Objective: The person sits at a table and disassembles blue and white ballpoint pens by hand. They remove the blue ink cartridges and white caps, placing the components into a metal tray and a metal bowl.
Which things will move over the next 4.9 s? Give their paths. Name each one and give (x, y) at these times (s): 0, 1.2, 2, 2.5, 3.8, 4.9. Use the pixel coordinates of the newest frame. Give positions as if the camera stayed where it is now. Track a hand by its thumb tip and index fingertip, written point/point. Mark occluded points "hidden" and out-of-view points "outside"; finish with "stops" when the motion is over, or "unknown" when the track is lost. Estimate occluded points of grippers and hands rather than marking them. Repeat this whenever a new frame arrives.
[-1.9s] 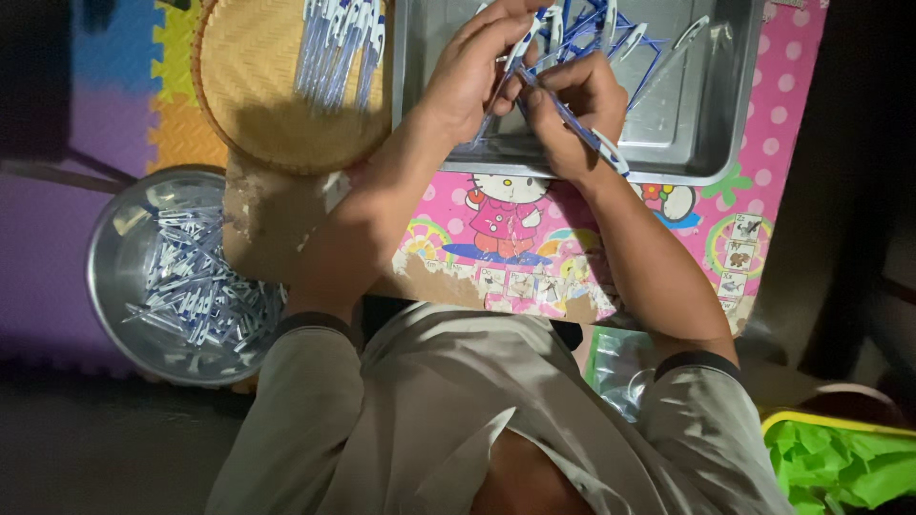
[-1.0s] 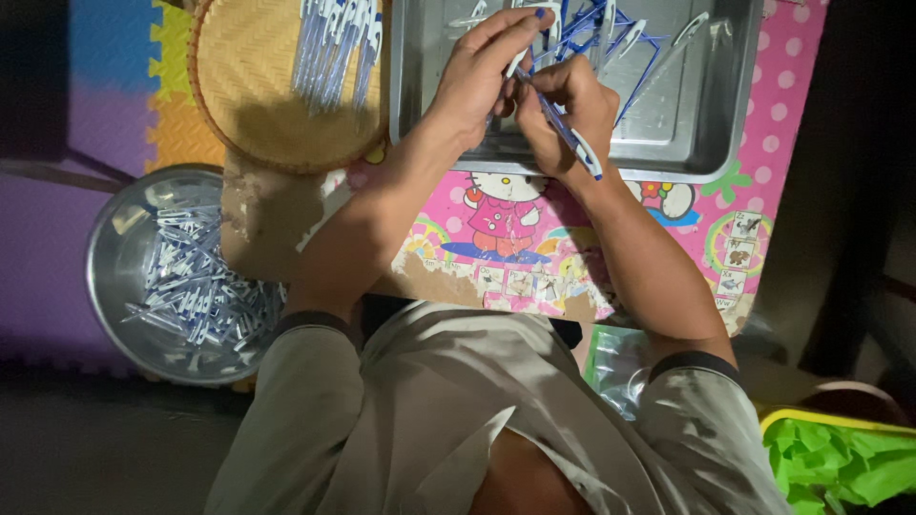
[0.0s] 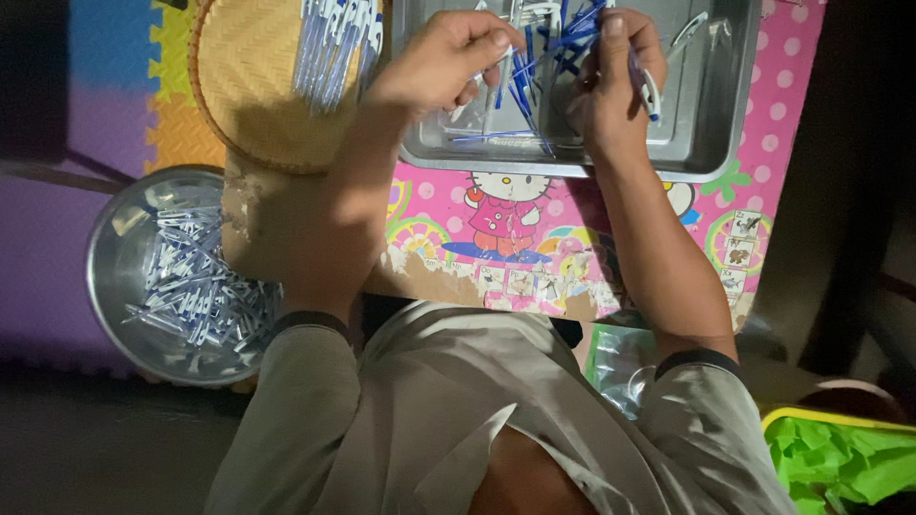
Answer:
blue and white ballpoint pen: (641, 80) (641, 75) (672, 64) (663, 66) (574, 120) (569, 129)
left hand: (504, 37)/(523, 49) (516, 51)/(514, 47) (402, 33)/(402, 10) (355, 38)/(355, 28) (520, 19)/(534, 16) (528, 21)/(542, 34)
right hand: (612, 21)/(601, 26) (615, 23)/(608, 37) (648, 25)/(650, 13) (632, 24)/(635, 26) (529, 91)/(545, 81) (527, 98)/(536, 97)

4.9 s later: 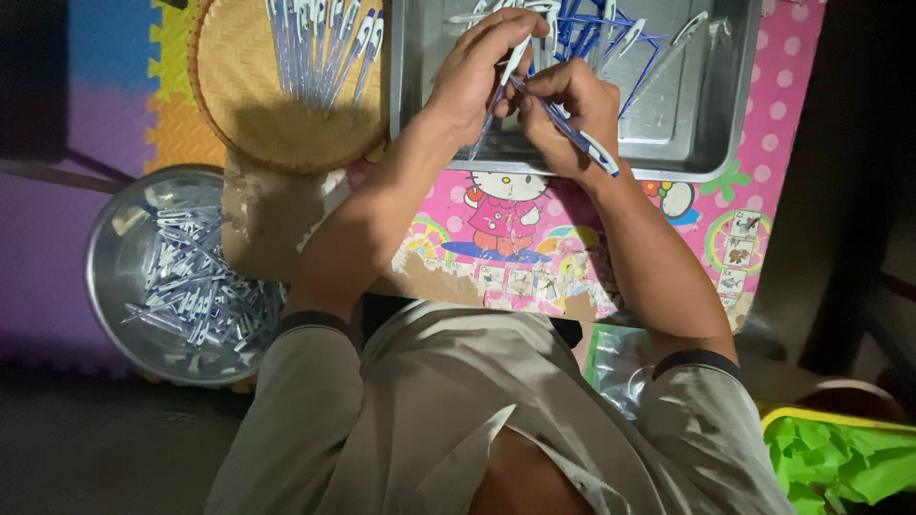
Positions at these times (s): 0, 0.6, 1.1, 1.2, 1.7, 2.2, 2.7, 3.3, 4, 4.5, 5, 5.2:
blue and white ballpoint pen: (570, 130) (568, 131) (559, 141) (559, 140) (559, 139) (557, 143) (611, 98) (660, 75) (645, 78) (668, 67) (662, 57) (661, 60)
blue and white ballpoint pen: (501, 86) (502, 85) (498, 89) (498, 88) (505, 84) (509, 79) (507, 107) (479, 81) (471, 88) (492, 69) hidden hidden
left hand: (529, 21)/(543, 35) (533, 24)/(546, 33) (527, 27)/(545, 37) (527, 26)/(544, 39) (537, 30)/(551, 40) (540, 24)/(552, 37) (553, 50)/(539, 71) (515, 43)/(522, 63) (511, 55)/(509, 63) (523, 65)/(522, 66) (445, 28)/(448, 24) (372, 25)/(372, 36)
right hand: (528, 99)/(537, 98) (529, 95)/(538, 94) (524, 105)/(530, 104) (523, 104)/(530, 104) (527, 100)/(537, 102) (528, 107)/(536, 100) (565, 51)/(564, 64) (625, 20)/(622, 17) (611, 25)/(607, 41) (655, 9)/(643, 25) (647, 5)/(643, 24) (643, 20)/(638, 23)

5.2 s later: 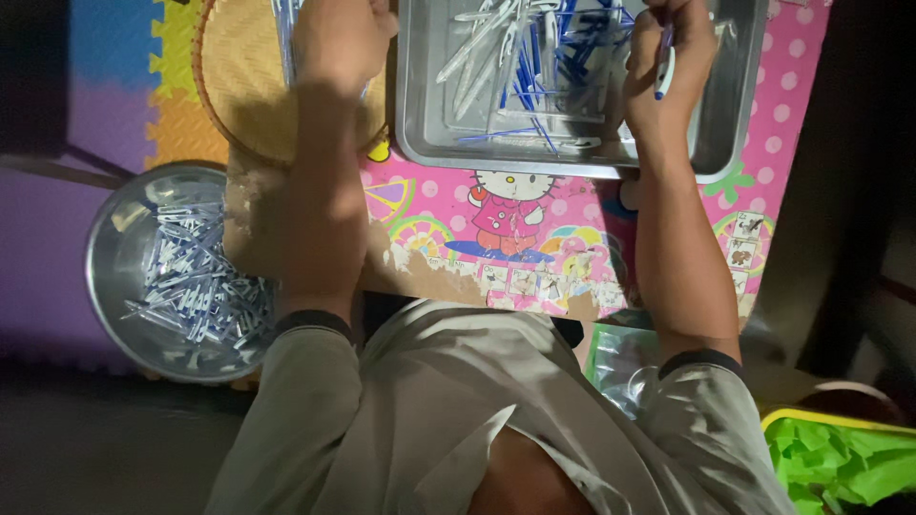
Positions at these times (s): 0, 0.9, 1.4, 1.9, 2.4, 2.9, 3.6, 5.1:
blue and white ballpoint pen: (666, 57) (632, 92) (575, 136) (571, 138) (571, 140) (610, 99) (604, 94) (629, 82)
blue and white ballpoint pen: hidden (458, 41) (511, 77) (513, 79) (520, 73) (513, 92) (504, 62) (498, 75)
left hand: (375, 20)/(374, 32) (469, 14)/(468, 8) (534, 19)/(556, 27) (537, 19)/(554, 34) (543, 24)/(560, 32) (553, 40)/(540, 62) (542, 51)/(552, 49) (509, 72)/(552, 45)
right hand: (648, 17)/(643, 20) (589, 64)/(604, 38) (531, 97)/(548, 96) (534, 93)/(549, 100) (539, 97)/(549, 100) (569, 48)/(563, 55) (583, 39)/(573, 57) (589, 32)/(588, 50)

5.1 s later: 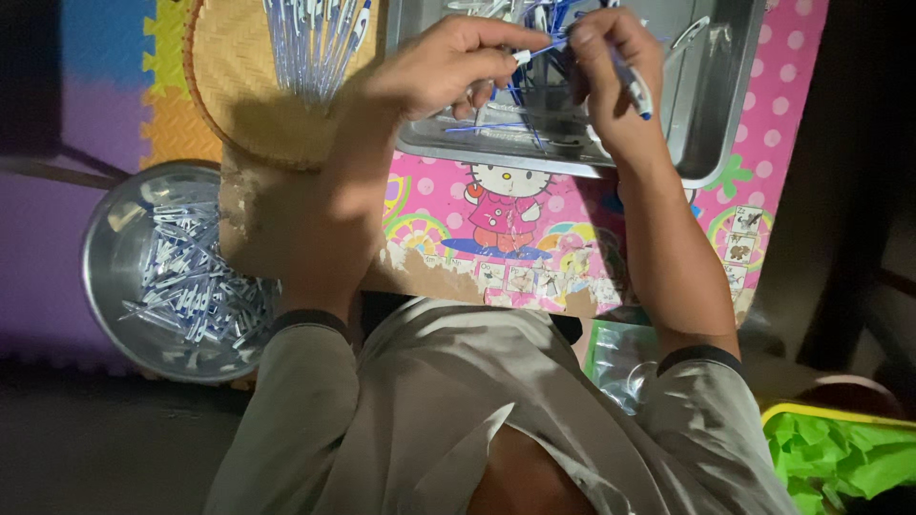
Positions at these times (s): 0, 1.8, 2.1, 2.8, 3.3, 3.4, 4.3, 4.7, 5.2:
blue and white ballpoint pen: (627, 77) (644, 78) (577, 84) (584, 75) (619, 56) (612, 42) (584, 59) (578, 60) (578, 63)
blue and white ballpoint pen: hidden hidden hidden hidden (458, 15) (462, 31) (488, 28) stops
right hand: (586, 27)/(585, 46) outside (588, 56)/(573, 28) (593, 56)/(591, 28) (563, 23)/(569, 23) (557, 8)/(560, 12) (532, 24)/(543, 22) (526, 19)/(535, 20) (521, 21)/(536, 21)

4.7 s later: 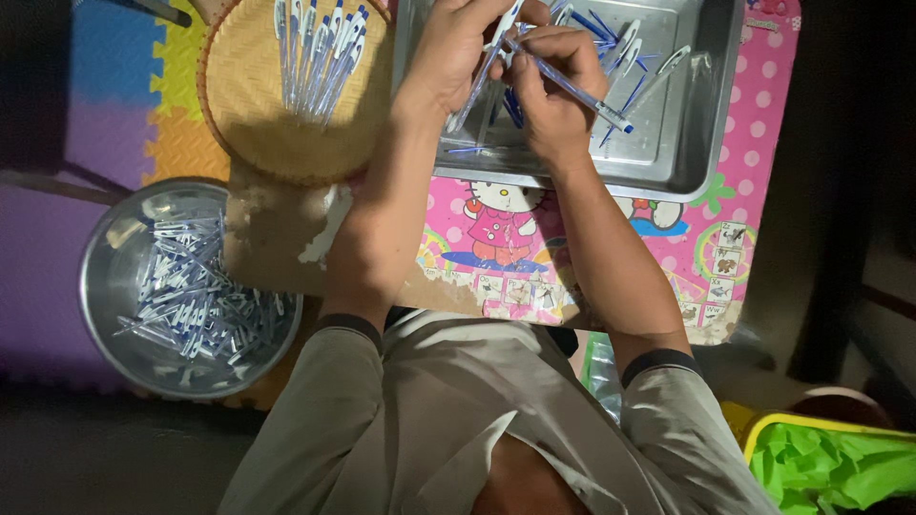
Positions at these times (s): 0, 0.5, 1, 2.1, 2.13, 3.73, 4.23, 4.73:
blue and white ballpoint pen: (571, 89) (571, 91) (568, 95) (637, 73) (637, 72) (602, 90) (611, 55) (631, 34)
blue and white ballpoint pen: (487, 60) (488, 64) (500, 56) (472, 76) (469, 77) hidden hidden hidden
left hand: outside/(536, 13) outside/(538, 13) outside/(538, 6) (509, 40)/(524, 36) (503, 42)/(520, 37) outside unknown
right hand: (523, 52)/(531, 53) (519, 53)/(532, 53) (528, 53)/(531, 52) (618, 6)/(604, 35) (622, 6)/(607, 35) (599, 10)/(587, 26) (613, 15)/(610, 41) (588, 18)/(580, 39)

